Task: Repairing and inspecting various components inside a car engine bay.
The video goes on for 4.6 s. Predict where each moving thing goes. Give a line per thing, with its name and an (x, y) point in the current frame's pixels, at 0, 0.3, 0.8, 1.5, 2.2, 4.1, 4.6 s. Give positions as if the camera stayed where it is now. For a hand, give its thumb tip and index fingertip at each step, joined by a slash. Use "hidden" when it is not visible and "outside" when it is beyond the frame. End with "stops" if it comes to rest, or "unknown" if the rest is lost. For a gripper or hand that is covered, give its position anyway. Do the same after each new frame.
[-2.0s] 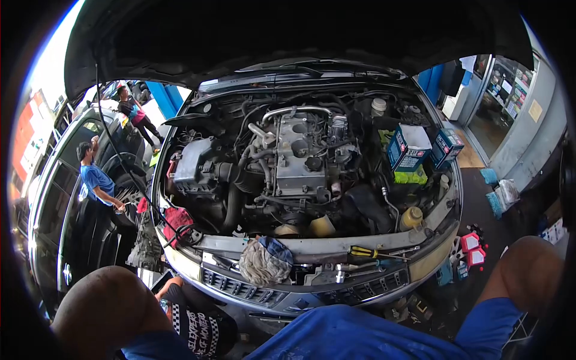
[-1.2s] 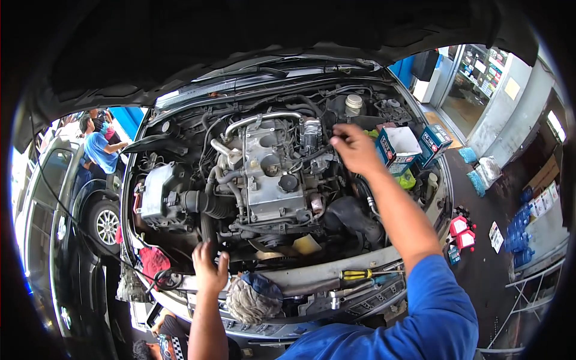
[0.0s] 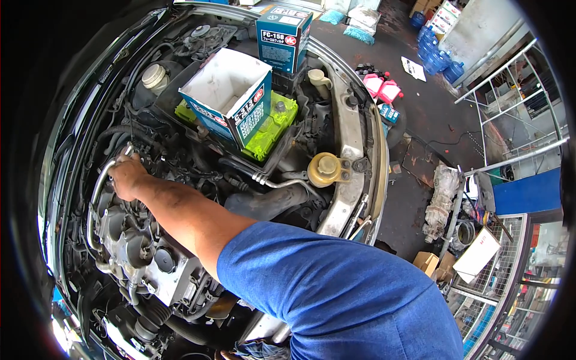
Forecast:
left hand: (223, 351)/(220, 351) (224, 351)/(220, 352) (229, 350)/(221, 352) (224, 352)/(222, 349) (222, 333)/(216, 334) (266, 359)/outside (353, 293)/(345, 296)
right hand: (113, 186)/(113, 175) (114, 189)/(115, 175) (116, 183)/(117, 170) (116, 190)/(116, 176) (124, 126)/(119, 103) (426, 221)/(427, 220) (422, 241)/(422, 242)

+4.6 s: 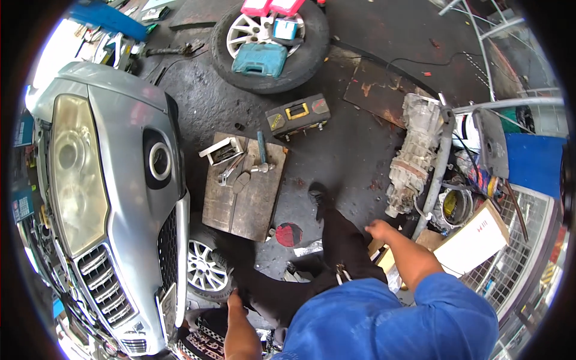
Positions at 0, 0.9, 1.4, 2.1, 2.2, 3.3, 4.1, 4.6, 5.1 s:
left hand: (243, 282)/(241, 282) (291, 238)/(288, 237) (321, 190)/(313, 199) (336, 180)/(323, 187) (338, 179)/(327, 189) (336, 179)/(338, 194) (326, 186)/(330, 196) (319, 177)/(330, 189) (322, 180)/(333, 186)
right hand: (364, 226)/(368, 225) (368, 224)/(368, 228) (383, 189)/(384, 194) (406, 175)/(405, 180) (406, 172)/(405, 177) (391, 123)/(395, 124) (327, 64)/(342, 46) stops

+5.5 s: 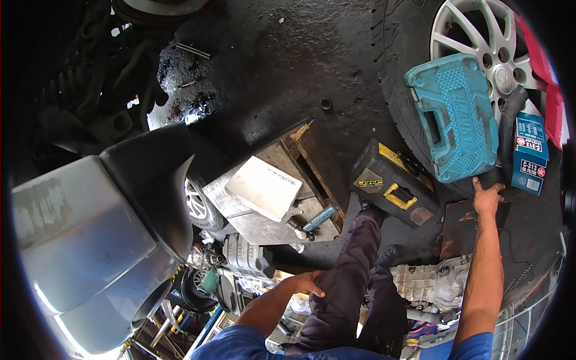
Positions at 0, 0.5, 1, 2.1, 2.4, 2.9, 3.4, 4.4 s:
left hand: (324, 296)/(329, 275) (325, 284)/(323, 275) (344, 302)/(346, 290) (393, 275)/(387, 267) (401, 287)/(395, 278) (389, 285)/(391, 275) (374, 285)/(379, 278) (358, 294)/(360, 289)
right hand: (475, 177)/(505, 186) (469, 173)/(500, 180) (469, 163)/(502, 170) (537, 234)/(543, 218) (540, 222)/(544, 200) (474, 242)/(483, 210) (348, 294)/(354, 271) (303, 283)/(305, 260)

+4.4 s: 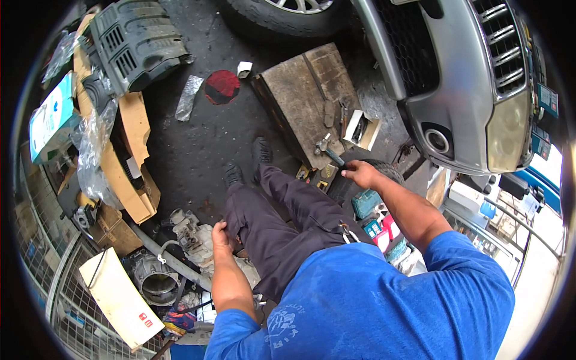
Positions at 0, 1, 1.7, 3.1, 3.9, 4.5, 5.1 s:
left hand: (227, 222)/(233, 219) (213, 233)/(215, 233) (196, 228)/(197, 228) (179, 224)/(181, 224) (182, 225)/(187, 226) (137, 118)/(136, 126) unknown
right hand: (342, 173)/(348, 166) (313, 213)/(314, 209) (296, 222)/(296, 219) (300, 84)/(304, 83) (287, 74)/(288, 72) (344, 105)/(344, 109) unknown

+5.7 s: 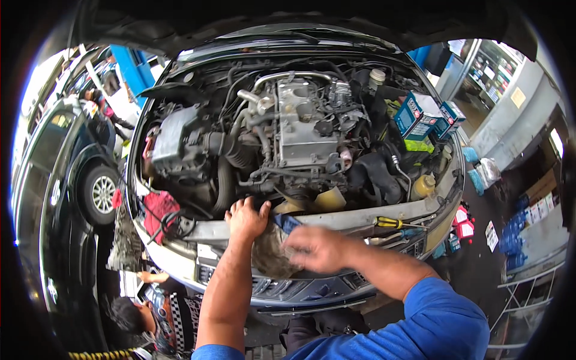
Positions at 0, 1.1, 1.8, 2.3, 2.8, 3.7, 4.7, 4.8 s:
left hand: (268, 203)/(248, 198) (265, 216)/(252, 218) (262, 217)/(250, 217) (260, 219)/(249, 218) (263, 218)/(251, 217) (270, 210)/(256, 213) stops
right hand: (293, 259)/(285, 247) (329, 87)/(334, 84) (329, 87)/(334, 85) (352, 82)/(348, 80) (353, 83)/(353, 82) (349, 88)/(353, 86) (352, 86)/(355, 80) (351, 87)/(355, 81)

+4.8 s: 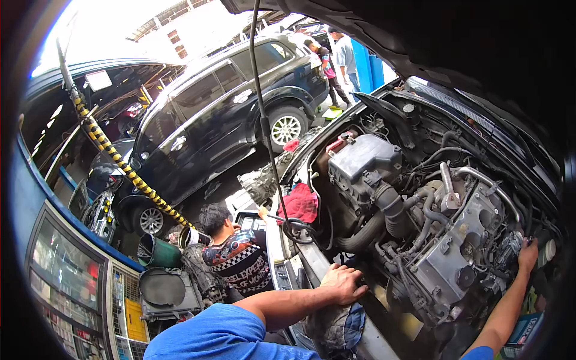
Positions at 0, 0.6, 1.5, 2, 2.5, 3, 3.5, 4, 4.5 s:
left hand: (367, 288)/(358, 277) (366, 288)/(356, 278) (366, 288)/(357, 277) (366, 289)/(357, 278) (364, 289)/(355, 277) (355, 286)/(350, 275) stops

